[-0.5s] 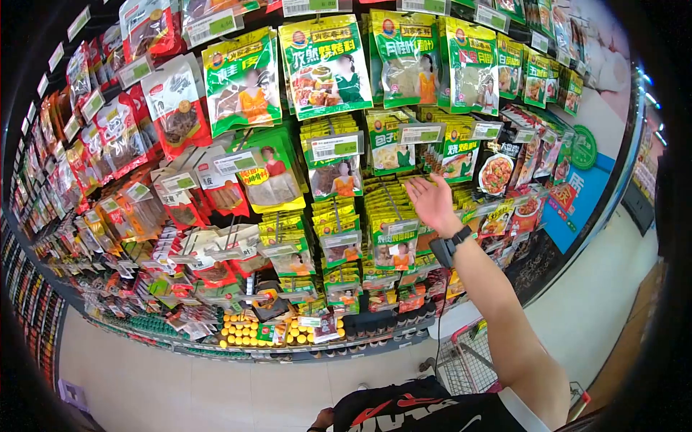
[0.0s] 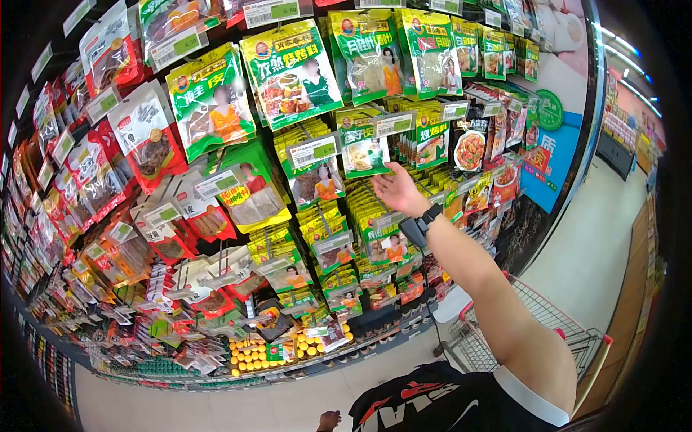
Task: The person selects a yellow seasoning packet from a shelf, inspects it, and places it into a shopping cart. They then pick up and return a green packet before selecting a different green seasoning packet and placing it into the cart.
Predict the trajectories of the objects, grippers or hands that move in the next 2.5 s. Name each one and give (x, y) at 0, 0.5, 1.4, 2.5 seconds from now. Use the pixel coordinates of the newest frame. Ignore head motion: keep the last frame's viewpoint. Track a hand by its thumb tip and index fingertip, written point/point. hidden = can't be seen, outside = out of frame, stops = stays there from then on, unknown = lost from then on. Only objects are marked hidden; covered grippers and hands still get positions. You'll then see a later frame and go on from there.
green and yellow seasoning packet: (363, 143) (385, 147) (438, 317) (528, 314)
left hand: (343, 416)/(342, 411) (351, 402)/(351, 403) (438, 333)/(443, 321) (516, 329)/(516, 325)
right hand: (387, 161)/(378, 170) (407, 155)/(404, 155) (458, 333)/(452, 331) (527, 324)/(523, 311)

